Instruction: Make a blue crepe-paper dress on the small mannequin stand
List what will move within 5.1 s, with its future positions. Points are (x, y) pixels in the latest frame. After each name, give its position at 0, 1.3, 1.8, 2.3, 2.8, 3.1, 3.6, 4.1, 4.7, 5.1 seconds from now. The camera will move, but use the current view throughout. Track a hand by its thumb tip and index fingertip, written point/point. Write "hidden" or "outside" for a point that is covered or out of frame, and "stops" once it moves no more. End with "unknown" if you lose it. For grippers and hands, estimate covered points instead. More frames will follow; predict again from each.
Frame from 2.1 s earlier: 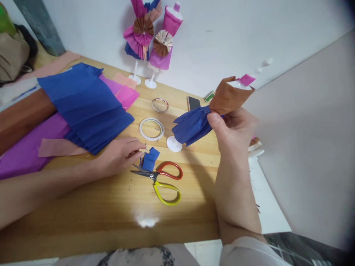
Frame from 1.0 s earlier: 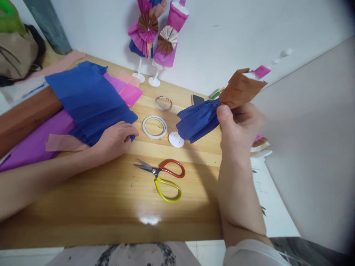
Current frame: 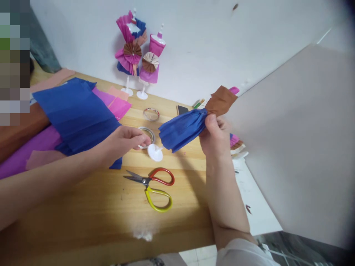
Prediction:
small mannequin with blue skirt and brown bodice: (197, 120) (176, 134) (181, 134) (182, 132) (182, 133) (183, 132) (199, 122) (189, 121) stops
left hand: (149, 137)/(150, 146) (149, 142)/(151, 145) (152, 147)/(149, 155) (148, 138)/(146, 153) (156, 143)/(152, 161) (153, 143)/(151, 159) (145, 143)/(144, 148) (136, 145)/(137, 148) (133, 139)/(139, 139) (133, 140)/(137, 142)
right hand: (208, 115)/(199, 117) (191, 123)/(176, 123) (198, 122)/(183, 121) (200, 117)/(188, 119) (204, 119)/(189, 119) (204, 117)/(189, 120) (211, 120)/(204, 114) (196, 119)/(194, 115) (193, 120)/(189, 119) (188, 121)/(187, 120)

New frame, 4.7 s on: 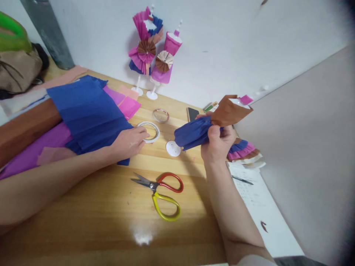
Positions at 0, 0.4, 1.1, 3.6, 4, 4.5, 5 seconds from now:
large blue crepe paper sheet: (90, 114) (90, 114) (90, 114) (66, 96) (70, 96) (74, 96) (78, 96)
left hand: (142, 140)/(147, 141) (141, 141)/(145, 144) (142, 142)/(146, 144) (37, 62)/(26, 72) unknown
right hand: (212, 126)/(206, 123) (206, 126)/(204, 124) (206, 129)/(204, 122) (186, 172)/(187, 173) (151, 182)/(144, 185) (140, 192)/(139, 189) (138, 193)/(139, 192)

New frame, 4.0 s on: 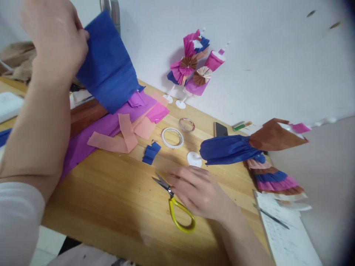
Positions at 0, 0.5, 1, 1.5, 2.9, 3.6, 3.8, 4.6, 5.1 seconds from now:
large blue crepe paper sheet: (119, 93) (121, 93) (123, 94) (126, 100) stops
right hand: (177, 182)/(168, 184) (162, 189)/(160, 187) (158, 190)/(158, 190) (160, 189)/(158, 189) (163, 186)/(166, 185) (186, 156)/(186, 146) (183, 156)/(183, 147) (199, 154)/(201, 168) (183, 155)/(185, 161)

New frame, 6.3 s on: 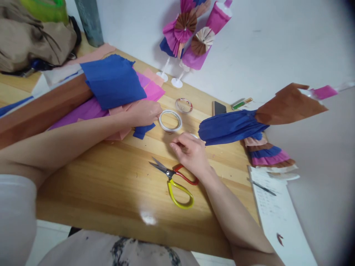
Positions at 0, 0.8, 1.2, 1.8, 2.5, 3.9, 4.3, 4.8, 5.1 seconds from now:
left hand: (156, 116)/(155, 118) (180, 140)/(179, 142) (192, 141)/(185, 143) (191, 148)/(199, 147) (186, 127)/(191, 130) (192, 130)/(188, 131) (188, 135)/(187, 136) (169, 145)/(179, 150) (169, 148)/(172, 155)
right hand: (173, 143)/(173, 148) (185, 138)/(178, 134) (190, 140)/(184, 134) (216, 138)/(208, 156) unknown

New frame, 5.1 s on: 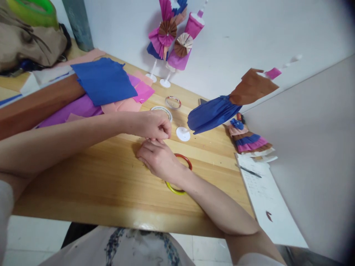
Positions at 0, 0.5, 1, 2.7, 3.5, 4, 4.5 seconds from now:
left hand: (161, 137)/(164, 144) (164, 130)/(168, 137) (165, 134)/(164, 141) unknown
right hand: (140, 155)/(140, 160) (153, 154)/(157, 158) (200, 164)/(202, 167) (201, 142)/(197, 141) (194, 144)/(190, 146) (183, 146)/(178, 148) (169, 137)/(167, 139)

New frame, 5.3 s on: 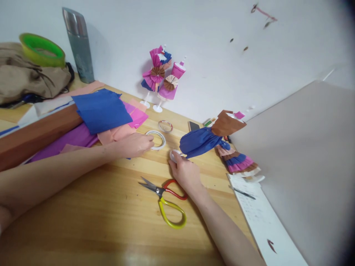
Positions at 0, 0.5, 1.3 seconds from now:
small mannequin with blue skirt and brown bodice: (210, 135) (209, 135) (212, 145)
left hand: (146, 145)/(147, 148) (145, 146)/(147, 149) (161, 151)/(160, 156)

